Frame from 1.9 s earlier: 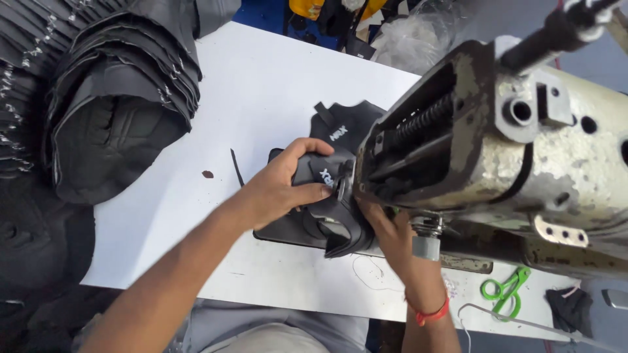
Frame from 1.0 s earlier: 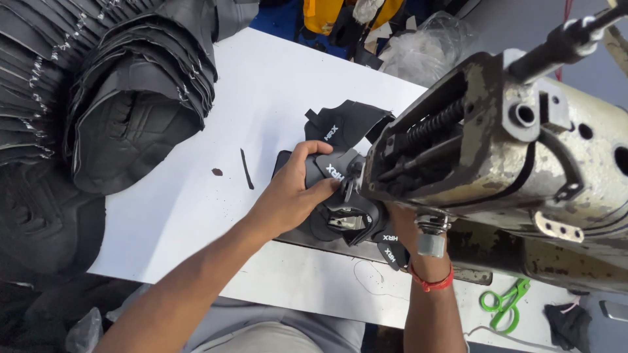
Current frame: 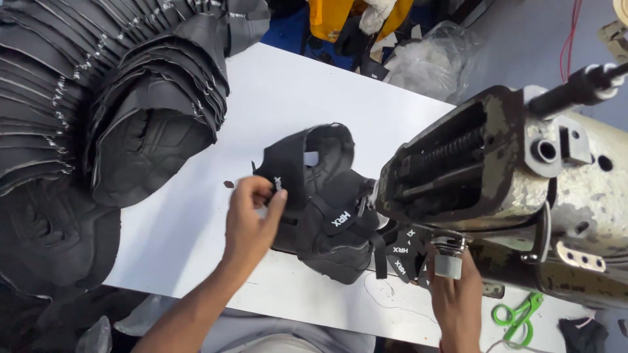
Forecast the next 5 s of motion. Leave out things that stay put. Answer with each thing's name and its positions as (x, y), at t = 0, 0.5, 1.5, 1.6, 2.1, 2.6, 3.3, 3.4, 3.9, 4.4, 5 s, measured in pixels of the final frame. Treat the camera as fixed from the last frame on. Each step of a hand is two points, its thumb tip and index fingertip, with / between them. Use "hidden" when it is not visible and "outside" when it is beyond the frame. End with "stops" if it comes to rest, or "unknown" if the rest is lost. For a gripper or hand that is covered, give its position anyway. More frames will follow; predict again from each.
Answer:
black shoe upper: (306, 165) (280, 140) (368, 53) (368, 53) hidden hidden hidden hidden hidden hidden hidden
black shoe upper: (339, 230) (339, 230) (334, 230) (333, 227) (334, 229) (330, 236) (335, 235) (335, 235) (341, 233) (345, 232) (352, 232)
green-handled thread snips: hidden (382, 266) (414, 252) (407, 251) (407, 240) (388, 240) (394, 227) (396, 229) (402, 230) (401, 229) (419, 235)
left hand: (294, 200)/(278, 194) (277, 170)/(254, 166) (321, 223)/(333, 180) (319, 226)/(338, 184) (329, 229)/(335, 192) (338, 221)/(335, 201) (329, 208)/(334, 204) (331, 209)/(335, 205) (348, 226)/(343, 205) stops
right hand: (439, 255)/(430, 256) (356, 258)/(387, 243) (400, 249)/(400, 235) (391, 253)/(385, 236) (388, 230)/(374, 215) (351, 257)/(363, 242) (358, 231)/(369, 232) (360, 233)/(366, 229) (368, 219)/(365, 232) (369, 215)/(372, 225) (387, 227)/(381, 220)

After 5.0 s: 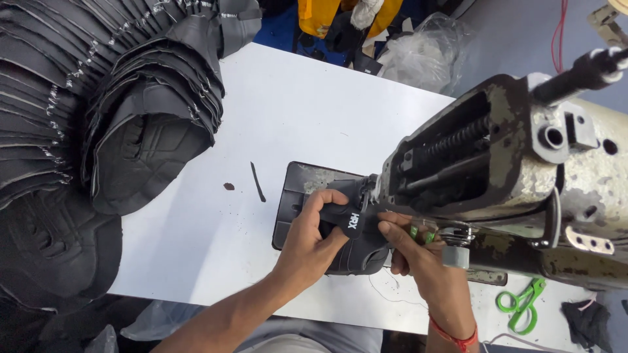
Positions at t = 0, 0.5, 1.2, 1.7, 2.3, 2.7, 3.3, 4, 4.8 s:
black shoe upper: (353, 230) (351, 227) (351, 225) (350, 224) (347, 220) (346, 216) (338, 199) (349, 201) (337, 179)
green-handled thread snips: (420, 231) (412, 226) (412, 236) (408, 228) (407, 232) (407, 228) (409, 215) (372, 291) (383, 233)
left hand: (352, 225)/(344, 203) (353, 221)/(343, 201) (351, 220)/(341, 200) (351, 221)/(339, 198) (351, 217)/(342, 221) (350, 214)/(344, 214) (341, 205)/(333, 198) (348, 223)/(343, 183) (346, 200)/(339, 159)
right hand: (388, 225)/(382, 217) (382, 229)/(376, 221) (396, 219)/(391, 226) (378, 223)/(384, 236) (372, 228)/(377, 218) (373, 221)/(376, 229) (374, 211)/(365, 206) (349, 264)/(359, 240) (365, 225)/(369, 202)

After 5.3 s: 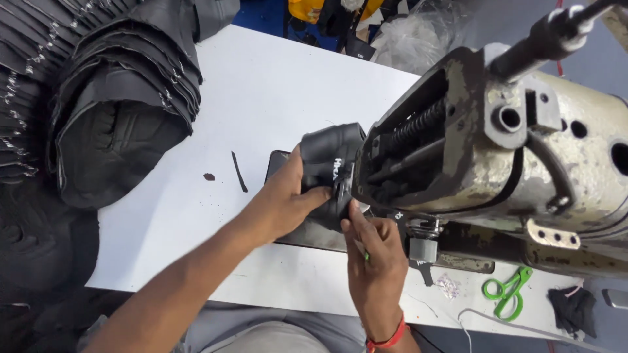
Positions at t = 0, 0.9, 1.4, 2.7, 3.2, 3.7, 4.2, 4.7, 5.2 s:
black shoe upper: (329, 172) (329, 204) (316, 206) (318, 184) (325, 181) (325, 181) (322, 183) (322, 175) (322, 175)
green-handled thread snips: (365, 235) (363, 272) hidden (366, 242) (378, 267) (341, 300) (342, 299) (352, 301) (363, 299)
left hand: (330, 192)/(325, 145) (322, 230)/(325, 206) (316, 217)/(309, 176) (338, 173)/(350, 159) (350, 155)/(349, 144) (341, 122)/(333, 148) (332, 128)/(339, 143) (270, 144)/(274, 138) (282, 296)/(281, 291)
right hand: (345, 230)/(352, 205) (359, 250)/(354, 219) (366, 236)/(352, 206) (375, 228)/(366, 207) (366, 251)/(368, 236) (339, 301)/(337, 275) (338, 301)/(336, 278) (342, 291)/(342, 277) (353, 286)/(348, 274)

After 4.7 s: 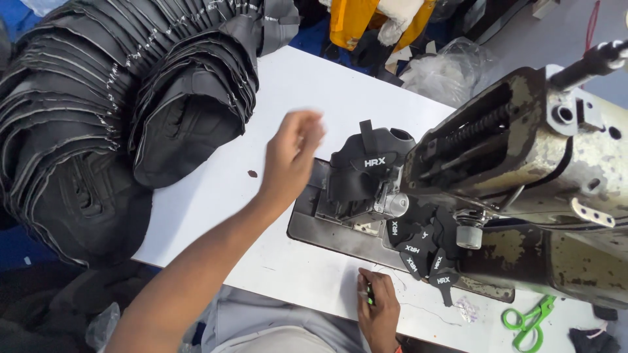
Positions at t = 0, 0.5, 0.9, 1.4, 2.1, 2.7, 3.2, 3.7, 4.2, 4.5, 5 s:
black shoe upper: (186, 135) (186, 135) (186, 135) (195, 147) (278, 233) (344, 302) (378, 265) (397, 271) stops
black HRX logo patch: hidden hidden hidden hidden (412, 270) (421, 273) (430, 276) (383, 294) (382, 293) (381, 291) (386, 280)
green-handled thread snips: (370, 294) (381, 295) (424, 244) (421, 248) (446, 286) (431, 329) (465, 300) (428, 319) (430, 307) (434, 304) (440, 270)
left hand: (323, 132)/(323, 130) (305, 282)/(304, 278) (182, 165)/(144, 142) (162, 160)/(142, 153) (313, 282)/(296, 255) (322, 337)/(333, 317) (372, 275)/(365, 246) (382, 270)/(385, 254) (388, 276)/(383, 261) (388, 271)/(383, 256) (391, 263)/(384, 249)
right hand: (361, 285)/(362, 271) (372, 281)/(368, 270) (407, 235)/(423, 224) (406, 238)/(414, 232) (427, 274)/(429, 265) (429, 323)/(416, 331) (436, 283)/(434, 282) (395, 298)/(405, 287) (392, 293)/(397, 287) (397, 289)/(400, 286) (398, 280)/(412, 239)

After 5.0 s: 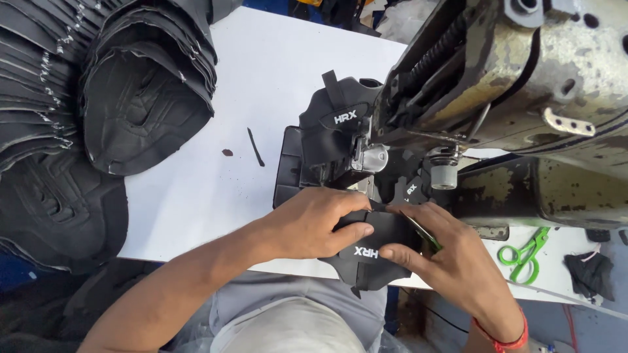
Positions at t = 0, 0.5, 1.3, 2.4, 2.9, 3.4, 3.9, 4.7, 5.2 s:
black shoe upper: (373, 245) (371, 247) (365, 249) (350, 215) (353, 190) (351, 185) (343, 172) (353, 172) (341, 169)
black HRX logo patch: (366, 252) (365, 254) (362, 256) (344, 204) (352, 164) (344, 159) (332, 141) (338, 138) (333, 124)
green-handled thread snips: (422, 233) (420, 233) (419, 231) (403, 193) hidden hidden hidden (404, 165) (387, 177)
left hand: (369, 234)/(361, 220) (369, 234)/(361, 218) (364, 237)/(356, 224) (345, 191)/(338, 188) (348, 163)/(344, 165) (337, 166)/(341, 160) (328, 143)/(327, 127) (347, 161)/(332, 134) (339, 148)/(336, 110)
right hand: (378, 251)/(391, 206) (379, 257)/(395, 208) (382, 252)/(393, 222) (361, 212)/(392, 183) (373, 183)/(379, 157) (359, 179)/(373, 167) (362, 173)/(358, 155) (373, 159)/(377, 154) (369, 164)/(381, 163)

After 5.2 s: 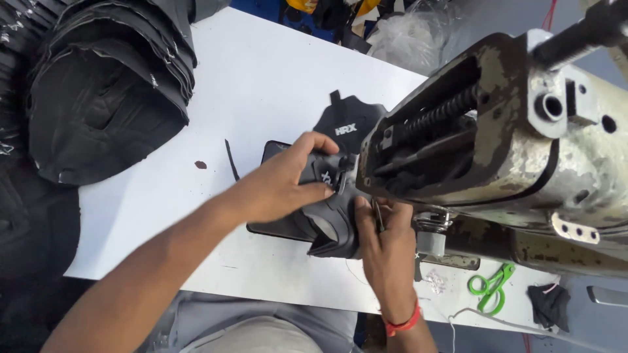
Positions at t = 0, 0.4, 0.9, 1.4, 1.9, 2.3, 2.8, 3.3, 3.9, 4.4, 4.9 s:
black shoe upper: (348, 125) (348, 125) (348, 125) (348, 125) (348, 125) (286, 160) (272, 144) (321, 26) hidden hidden hidden
black shoe upper: (332, 204) (329, 195) (334, 181) (336, 183) (322, 206) (326, 217) (317, 230) (331, 223) (338, 224) (334, 223) (340, 218)
black HRX logo patch: (327, 178) (324, 167) (319, 162) (329, 160) (322, 192) (326, 215) (326, 215) (326, 215) (339, 215) (333, 206) (345, 200)
green-handled thread snips: (379, 216) (384, 206) hidden hidden hidden hidden hidden (428, 263) (418, 231) (399, 217) (401, 215)
left hand: (331, 187)/(331, 145) (332, 181)/(329, 152) (325, 173)/(306, 147) (322, 160)/(313, 139) (317, 176)/(302, 179) (275, 184)/(249, 165) (273, 190)/(244, 186) (297, 188)/(289, 126) (334, 218)/(337, 192) (340, 201)/(338, 198) (345, 209)/(339, 188)
right hand: (361, 202)/(374, 199) (373, 199)/(373, 191) (397, 176)/(389, 162) (410, 188)/(405, 176) (421, 217)/(413, 208) (416, 250)/(415, 242) (299, 199)/(331, 197) (401, 238)/(398, 232) (392, 224)/(387, 206) (367, 224)/(380, 218) (380, 224)/(371, 209)

